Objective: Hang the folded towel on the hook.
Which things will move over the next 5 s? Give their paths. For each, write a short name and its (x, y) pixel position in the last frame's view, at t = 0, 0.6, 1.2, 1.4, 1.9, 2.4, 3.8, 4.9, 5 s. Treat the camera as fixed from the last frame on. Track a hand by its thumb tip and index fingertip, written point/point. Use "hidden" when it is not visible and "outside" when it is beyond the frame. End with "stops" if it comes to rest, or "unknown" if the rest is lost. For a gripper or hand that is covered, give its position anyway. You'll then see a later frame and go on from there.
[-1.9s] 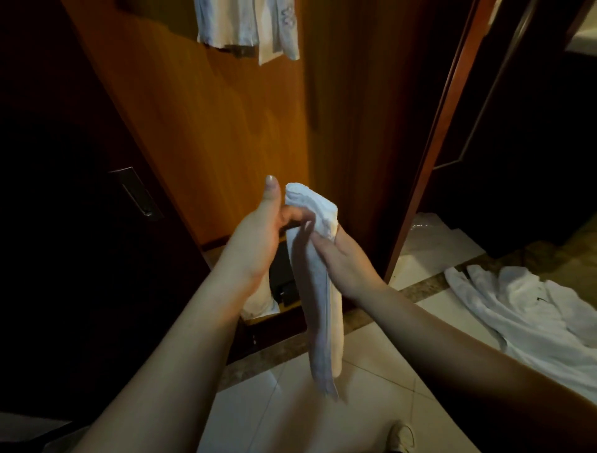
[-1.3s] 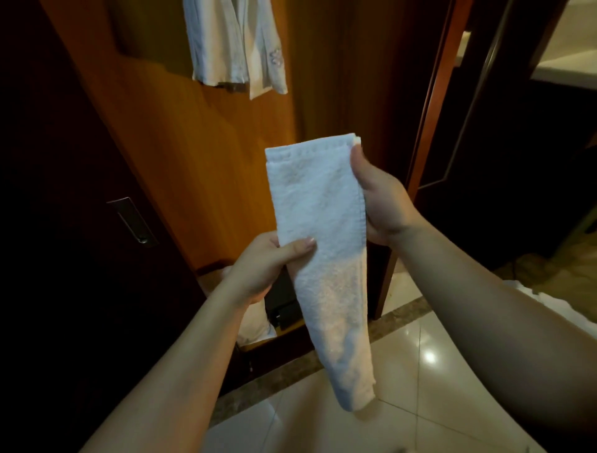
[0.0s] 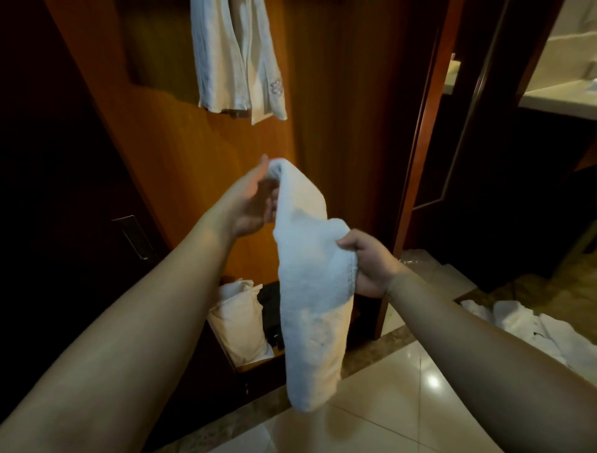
white towel with red flower: (315, 276) (318, 247) (306, 118) (279, 79) (269, 41) outside outside (189, 32) (189, 32)
left hand: (270, 157)/(290, 186) (314, 226)/(313, 221) (269, 171)/(321, 183) (290, 136)/(313, 144) (212, 58)/(256, 80) outside outside (170, 30)/(191, 57) (181, 40)/(200, 62)
right hand: (333, 244)/(308, 241) (329, 203)/(327, 200) (303, 105)/(302, 113) (281, 53)/(281, 65) (299, 5)/(303, 32) outside outside (288, 10)/(280, 32) (293, 17)/(286, 38)

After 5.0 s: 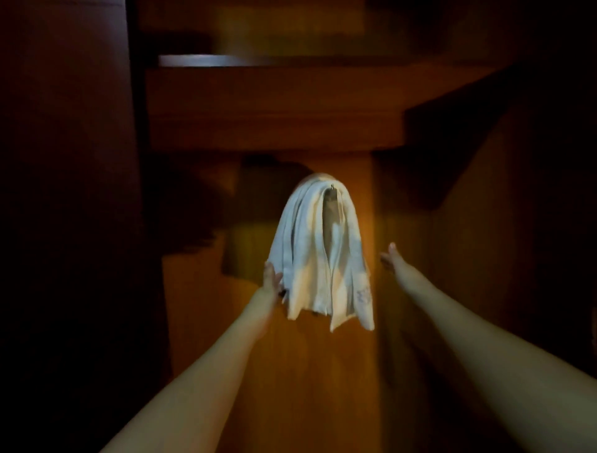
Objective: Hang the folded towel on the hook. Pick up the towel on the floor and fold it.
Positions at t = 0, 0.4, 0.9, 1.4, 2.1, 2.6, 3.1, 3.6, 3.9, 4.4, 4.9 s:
left hand: (270, 263)/(284, 275) (341, 433)/(326, 393) outside outside outside outside outside outside outside outside outside
right hand: (390, 242)/(378, 254) outside/(413, 406) outside unknown

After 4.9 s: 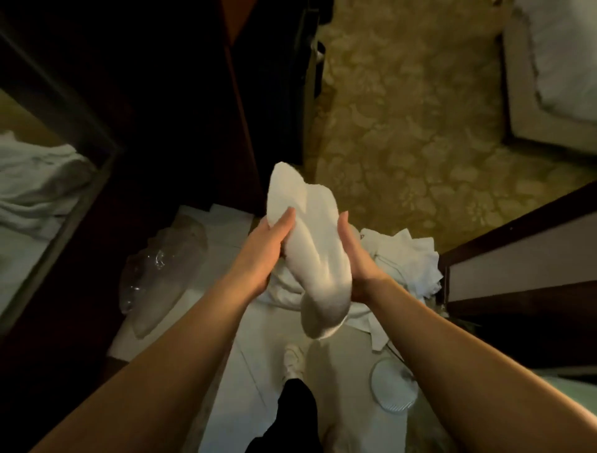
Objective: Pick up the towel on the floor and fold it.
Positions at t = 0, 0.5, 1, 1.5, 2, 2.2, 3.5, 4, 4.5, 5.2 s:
white towel with red flower: (315, 248) (314, 301) outside hidden hidden hidden hidden hidden hidden hidden
left hand: (292, 208)/(293, 213) (293, 386)/(290, 337) unknown
right hand: (343, 213)/(307, 232) (454, 289)/(317, 313) unknown

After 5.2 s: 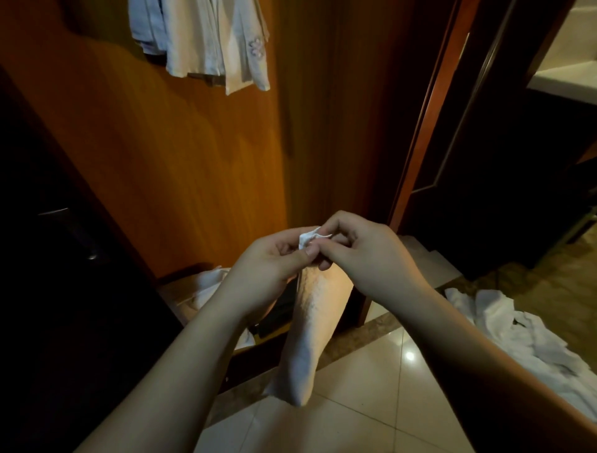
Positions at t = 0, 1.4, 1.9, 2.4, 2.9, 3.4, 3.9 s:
white towel with red flower: (315, 313) (299, 285) (319, 281) (343, 295) (318, 288) (318, 312) (301, 343)
left hand: (312, 249)/(326, 233) (243, 215)/(255, 220) (248, 198)/(264, 201) (256, 204)/(274, 207) (246, 211)/(256, 205) (263, 252)/(273, 251) (274, 278)/(285, 281)
right hand: (309, 239)/(312, 236) (365, 238)/(373, 237) (392, 193)/(389, 192) (399, 221)/(383, 208) (397, 204)/(362, 207) (365, 227)/(350, 231) (335, 279)/(320, 283)

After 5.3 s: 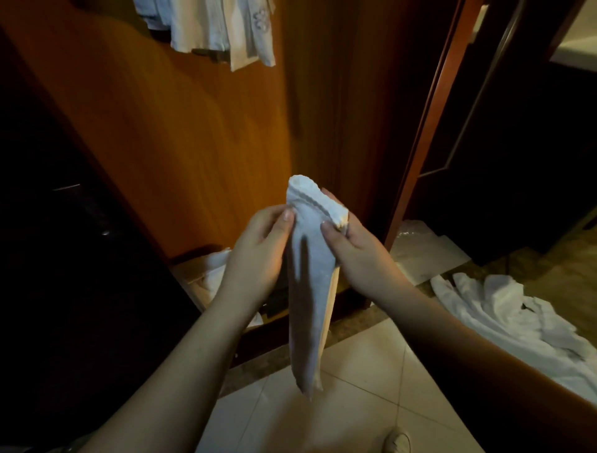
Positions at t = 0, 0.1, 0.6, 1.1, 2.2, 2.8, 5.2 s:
white towel with red flower: (312, 276) (314, 276) (343, 254) (353, 218) (355, 224) (338, 225) outside
left hand: (293, 213)/(296, 199) (295, 209)/(275, 190) (330, 201)/(330, 200) (340, 163)/(348, 114) (353, 166)/(352, 155) (304, 122)/(300, 123) outside
right hand: (319, 221)/(318, 185) (323, 207)/(317, 175) (357, 151)/(338, 134) (368, 124)/(356, 104) (397, 133)/(365, 143) (365, 187)/(317, 206) outside

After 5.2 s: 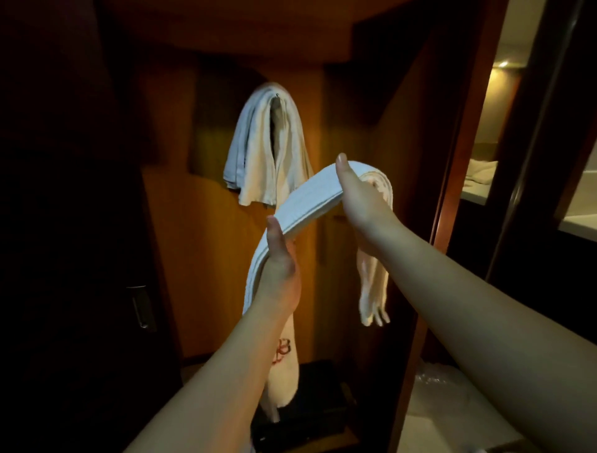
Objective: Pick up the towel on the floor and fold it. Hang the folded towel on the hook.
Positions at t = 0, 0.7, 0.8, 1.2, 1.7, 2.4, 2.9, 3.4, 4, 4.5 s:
white towel with red flower: (312, 201) (274, 154) (270, 140) (270, 90) (276, 70) (274, 82) (269, 83) (264, 85) (231, 155) (231, 155)
left hand: (267, 206)/(288, 206) (218, 143)/(230, 154) (214, 120)/(229, 138) (229, 54)/(254, 88) (243, 53)/(262, 77) (251, 67)/(262, 82) (240, 101)/(244, 111) (235, 134)/(242, 148) (246, 188)/(249, 192) (344, 342)/(346, 321)
right hand: (337, 157)/(328, 183) (329, 144)/(321, 151) (325, 129)/(318, 140) (314, 74)/(309, 91) (308, 51)/(305, 69) (301, 72)/(294, 86) (293, 93)/(285, 104) (297, 111)/(295, 125) (314, 172)/(311, 184) (382, 362)/(392, 336)

